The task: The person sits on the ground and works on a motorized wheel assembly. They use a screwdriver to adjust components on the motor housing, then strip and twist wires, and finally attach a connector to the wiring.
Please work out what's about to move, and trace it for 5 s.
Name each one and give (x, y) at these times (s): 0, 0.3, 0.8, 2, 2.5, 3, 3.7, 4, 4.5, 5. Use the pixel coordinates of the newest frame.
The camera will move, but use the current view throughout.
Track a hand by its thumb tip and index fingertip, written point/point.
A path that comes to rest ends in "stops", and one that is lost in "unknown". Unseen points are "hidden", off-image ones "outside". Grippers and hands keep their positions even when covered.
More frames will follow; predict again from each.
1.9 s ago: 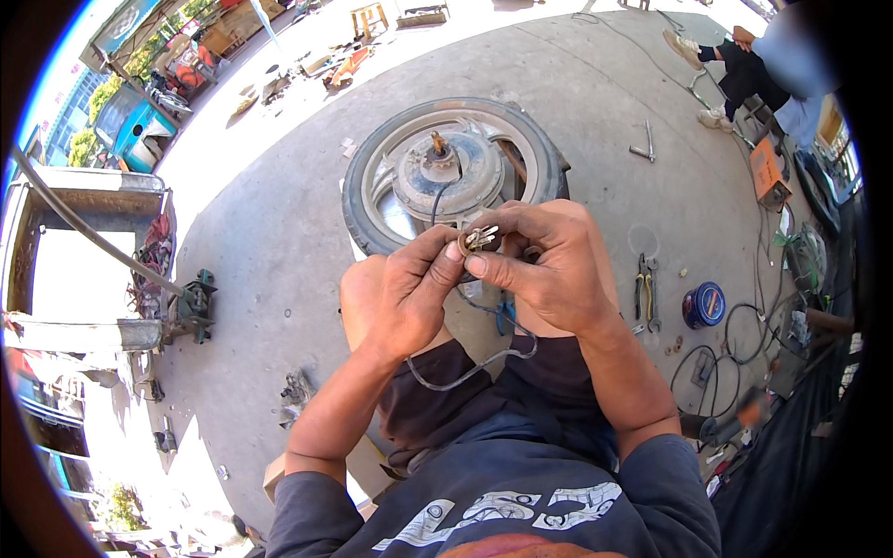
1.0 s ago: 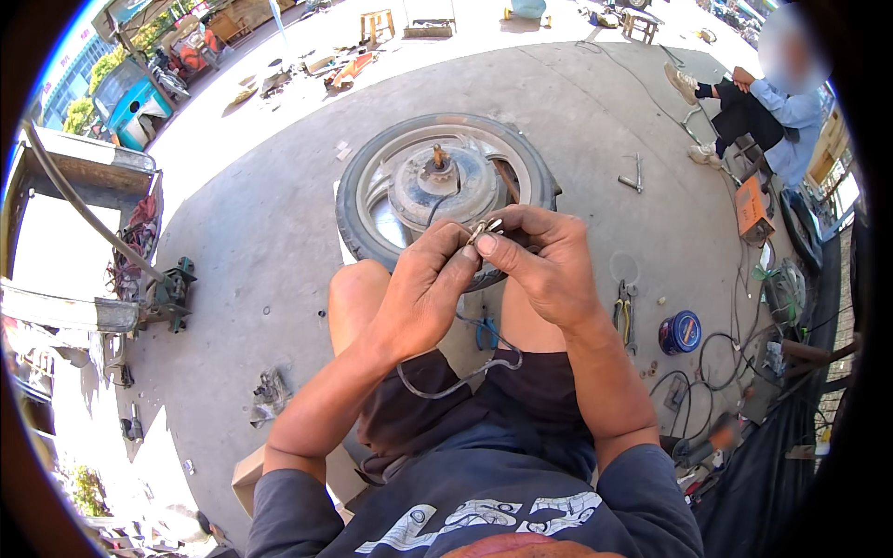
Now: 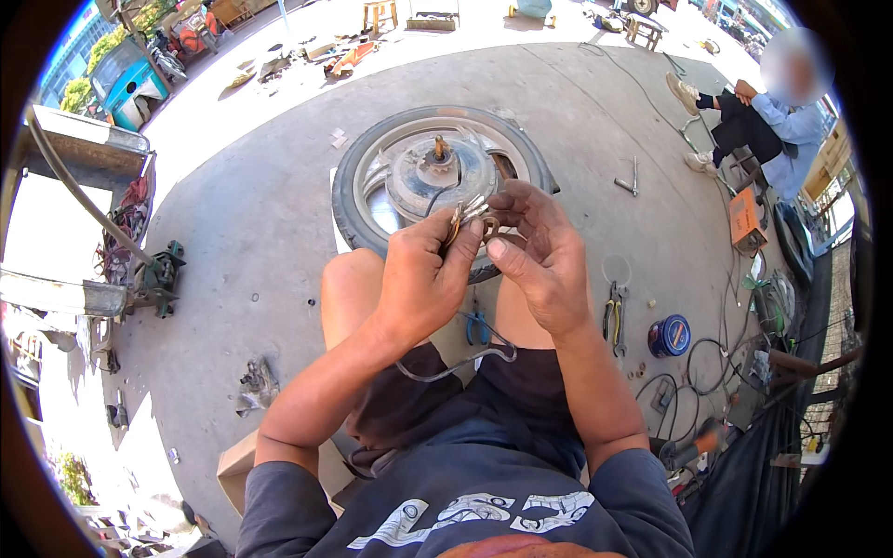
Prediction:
rusty metal washer: (490, 223) (483, 232) (511, 207) (490, 222) (497, 228) (504, 228) (512, 228) stops
left hand: (477, 228)/(476, 226) (473, 227)/(474, 230) (463, 219)/(480, 236) (485, 240)/(485, 236) (487, 250)/(492, 249) (494, 241)/(494, 253) (501, 243)/(509, 246) (499, 238)/(509, 248) (500, 240)/(502, 240) (499, 236)/(500, 246)
right hand: (508, 241)/(505, 193) (484, 249)/(488, 219) (516, 221)/(512, 192) (507, 237)/(495, 207) (513, 241)/(497, 220) (525, 238)/(503, 222) (528, 239)/(512, 215) stops

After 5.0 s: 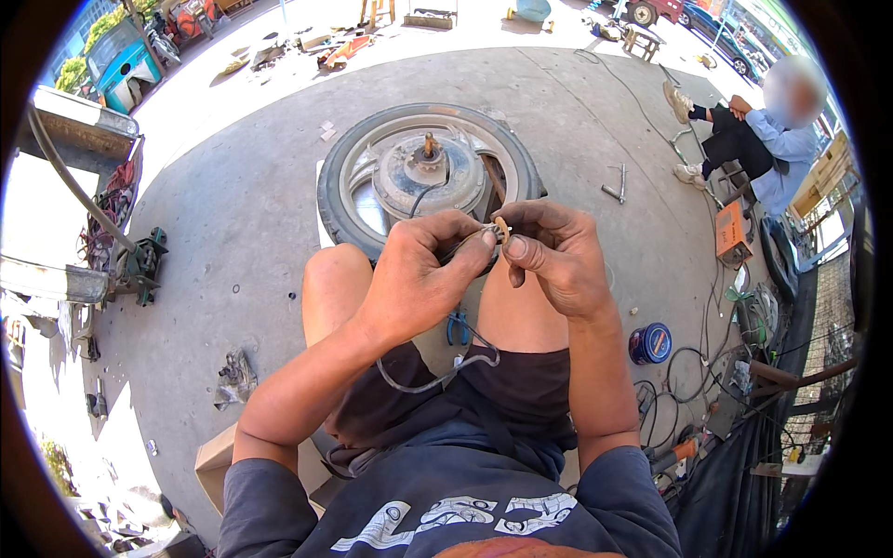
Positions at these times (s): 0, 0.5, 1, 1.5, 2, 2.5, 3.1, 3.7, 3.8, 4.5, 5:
black motor cable with metal wire terminals: (440, 381) (440, 378) (437, 378) (435, 376) (436, 378) (436, 381) (447, 382) (464, 355) (463, 352) (465, 344) (474, 339)
rusty metal washer: (501, 227) (495, 232) (490, 233) (484, 238) (471, 236) hidden hidden hidden hidden hidden hidden
left hand: (488, 238)/(488, 248) (484, 242)/(482, 240) (480, 244)/(479, 246) (478, 249)/(478, 242) (462, 254)/(475, 239) (454, 239)/(475, 238) (469, 230)/(474, 256) (427, 202)/(433, 219) (423, 197)/(429, 216) (420, 184)/(424, 203) (437, 181)/(439, 200)
right hand: (512, 242)/(500, 214) (503, 245)/(494, 214) (499, 246)/(490, 220) (492, 248)/(484, 224) (485, 251)/(475, 220) (489, 232)/(481, 214) (484, 222)/(480, 207) (634, 346)/(629, 347) (635, 379)/(630, 380) (617, 388)/(622, 381) (614, 383)/(615, 379)

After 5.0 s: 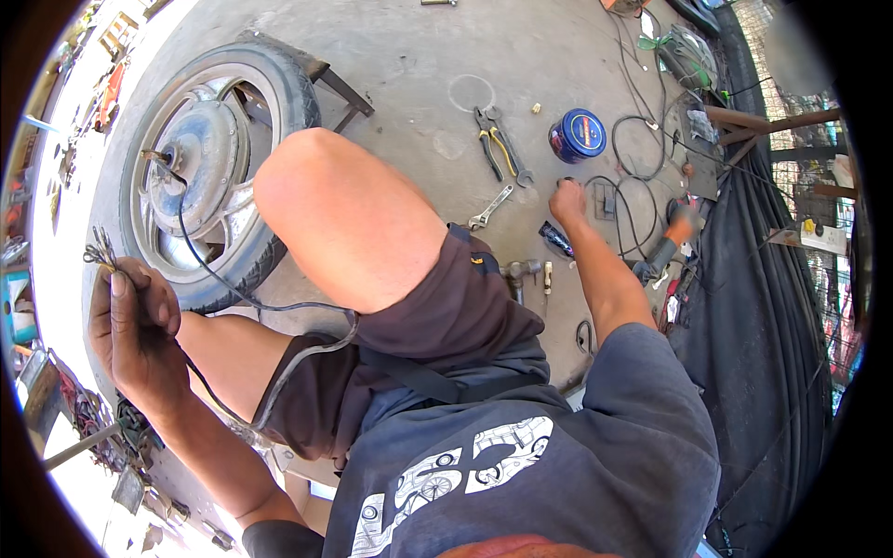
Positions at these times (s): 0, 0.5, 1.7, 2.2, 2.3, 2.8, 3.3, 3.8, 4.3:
black motor cable with metal wire terminals: (296, 360) (267, 404) (266, 467) (267, 461) (268, 457) (268, 451) (266, 458) (259, 462) (256, 454)
rusty metal washer: hidden hidden (115, 274) (123, 292) (126, 295) (129, 309) (134, 311) (137, 335) (135, 353)
left hand: (113, 278)/(138, 277) (127, 278)/(157, 287) (120, 346)/(170, 330) (133, 338)/(169, 323) (136, 333)/(169, 317) (147, 328)/(167, 309) (143, 333)/(160, 313) (141, 350)/(148, 323) (147, 346)/(146, 328)
right hand: (559, 192)/(558, 186) (544, 169)/(551, 166) (137, 304)/(107, 250) (147, 318)/(114, 272) (150, 320)/(116, 272) (153, 338)/(120, 283) (149, 323)/(125, 296) (160, 348)/(127, 319) (157, 368)/(121, 333)

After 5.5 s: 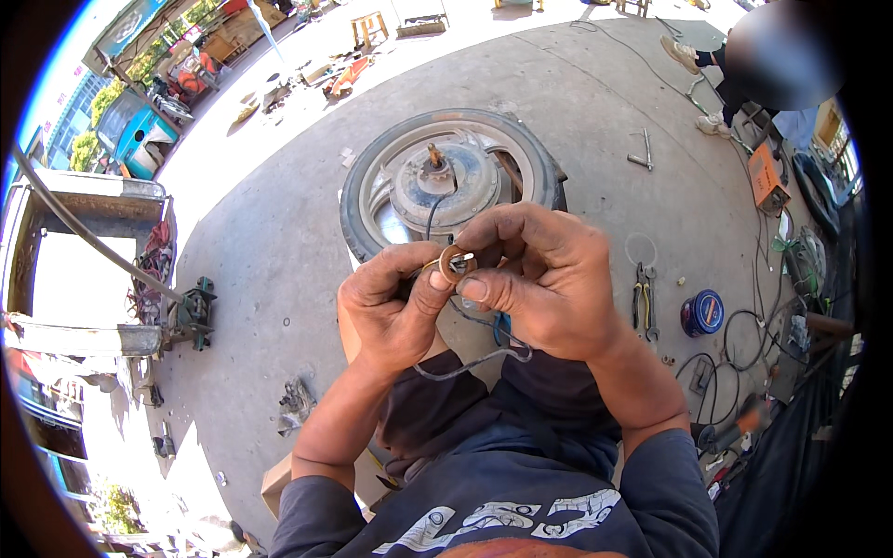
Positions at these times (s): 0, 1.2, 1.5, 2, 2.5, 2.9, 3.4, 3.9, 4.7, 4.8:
black motor cable with metal wire terminals: (472, 364) (464, 370) (461, 374) (460, 378) (475, 378) (494, 357) (495, 354) (488, 363) (479, 372) (478, 374)
rusty metal washer: (455, 262) (466, 234) (461, 239) hidden hidden hidden hidden hidden hidden hidden
left hand: (446, 270)/(443, 259) (458, 245)/(465, 240) (455, 243)/(467, 242) (447, 263)/(472, 244) (455, 242)/(480, 253) (416, 220)/(431, 236) (437, 215)/(446, 238) (449, 223)/(458, 248) (458, 233)/(466, 253) (457, 233)/(466, 255)
right hand: (471, 281)/(466, 244) (482, 249)/(471, 220) (478, 252)/(469, 223) (481, 241)/(471, 223) (497, 228)/(492, 218) (662, 293)/(660, 292) (666, 372)/(671, 356) (650, 374)/(655, 370) (631, 196)/(618, 214) (622, 188)/(607, 210)

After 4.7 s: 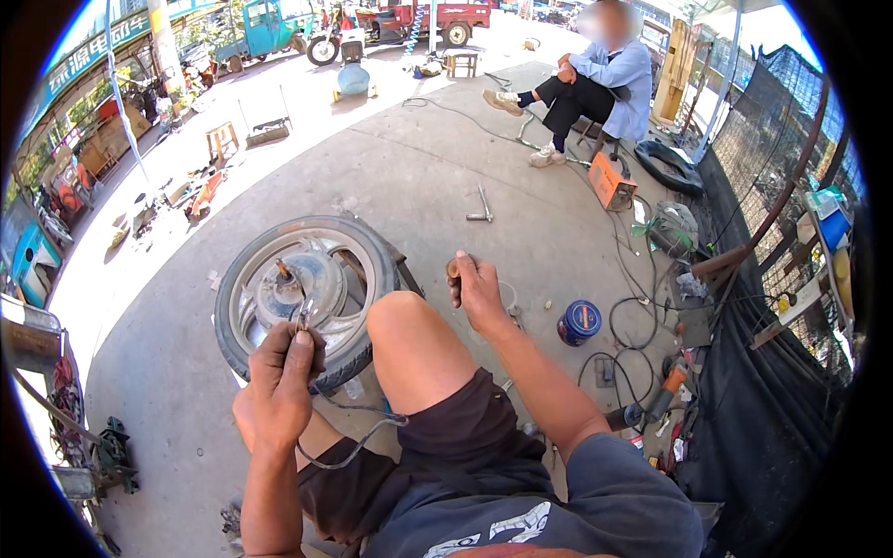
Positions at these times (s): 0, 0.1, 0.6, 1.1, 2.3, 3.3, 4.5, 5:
thick rusty spacer ring: (453, 268) (443, 269) (399, 264) (367, 276) (353, 285) (345, 291) (352, 292) (358, 288)
left hand: (305, 333)/(317, 348) (304, 334)/(317, 350) (303, 333)/(321, 348) (310, 331)/(324, 349) (311, 328)/(328, 345) (316, 327)/(327, 326) (320, 322)/(330, 317) (328, 324)/(332, 318)
right hand: (460, 254)/(453, 274) (449, 252)/(442, 275) (405, 241)/(389, 261) (373, 266)/(359, 273) (364, 278)/(347, 300) (358, 284)/(339, 303) (366, 284)/(340, 276) (372, 278)/(348, 277)

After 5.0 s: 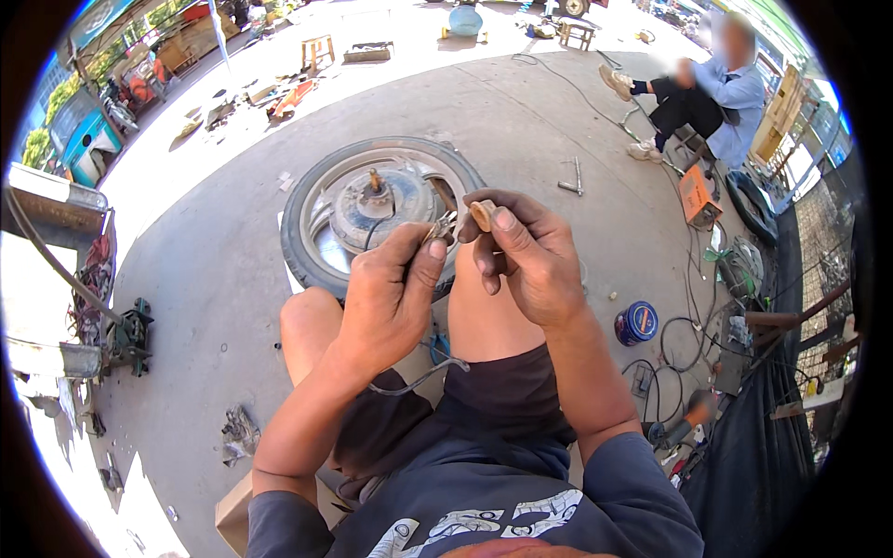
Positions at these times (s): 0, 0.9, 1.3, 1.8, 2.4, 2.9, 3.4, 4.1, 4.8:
thick rusty spacer ring: (481, 215) (464, 221) (463, 222) (459, 218) (457, 218) (452, 222) (449, 224) (430, 233) (417, 237)
left hand: (436, 244)/(437, 239) (452, 254)/(450, 250) (450, 250)/(454, 260) (445, 244)/(451, 250) (447, 244)/(449, 253) (446, 232)/(458, 252) (441, 234)/(451, 266) (430, 243)/(434, 272) (419, 251)/(429, 266)
right hand: (502, 208)/(471, 201) (479, 219)/(453, 201) (478, 220)/(454, 201) (478, 214)/(459, 199) (473, 218)/(457, 199) (468, 222)/(453, 202) (463, 225)/(446, 204) (442, 235)/(424, 220) (429, 244)/(416, 229)

